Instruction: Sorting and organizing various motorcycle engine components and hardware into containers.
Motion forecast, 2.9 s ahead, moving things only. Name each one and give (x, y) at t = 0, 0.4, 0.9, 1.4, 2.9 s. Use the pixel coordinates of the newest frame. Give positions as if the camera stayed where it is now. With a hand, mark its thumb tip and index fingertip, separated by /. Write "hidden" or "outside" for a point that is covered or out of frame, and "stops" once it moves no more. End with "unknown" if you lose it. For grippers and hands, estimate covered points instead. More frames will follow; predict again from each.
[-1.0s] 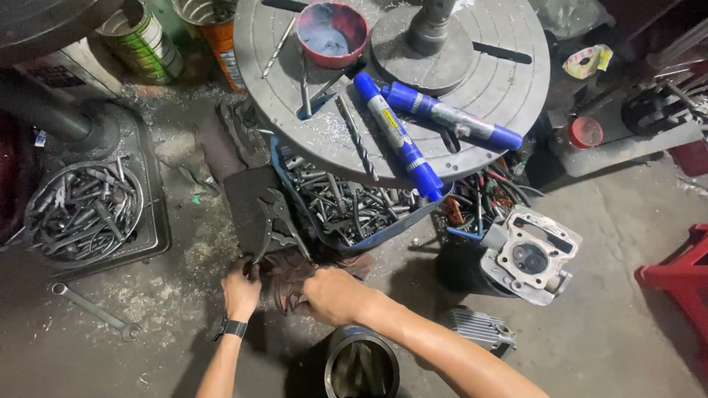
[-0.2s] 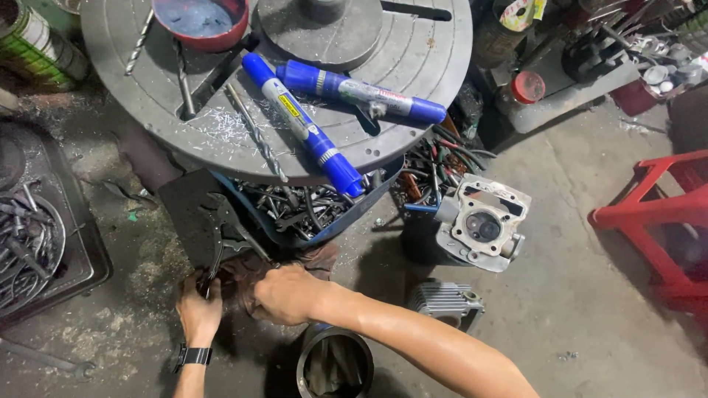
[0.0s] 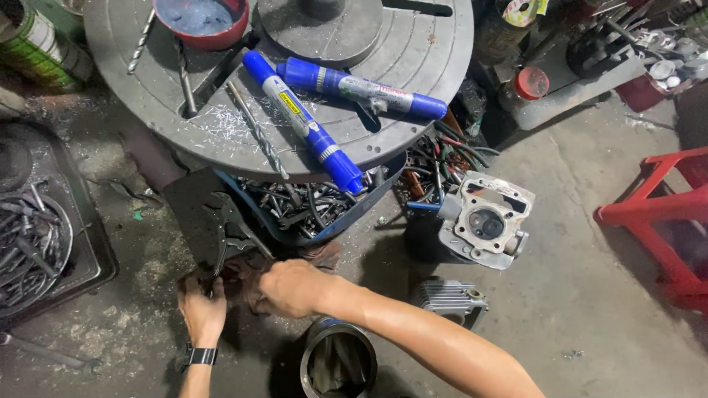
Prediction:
reddish-brown rag: (265, 276) (294, 281) stops
blue plastic bin of metal hardware: (308, 206) (298, 206) (294, 203) (303, 206) (300, 210)
left hand: (219, 279)/(204, 274) (265, 237)/(238, 225) (281, 226)/(263, 215) (282, 228)/(268, 222) (305, 257)/(281, 228)
right hand: (271, 304)/(273, 294) (348, 170)/(344, 162) (334, 190)/(338, 182) (343, 187)/(338, 173) (348, 220)/(349, 211)

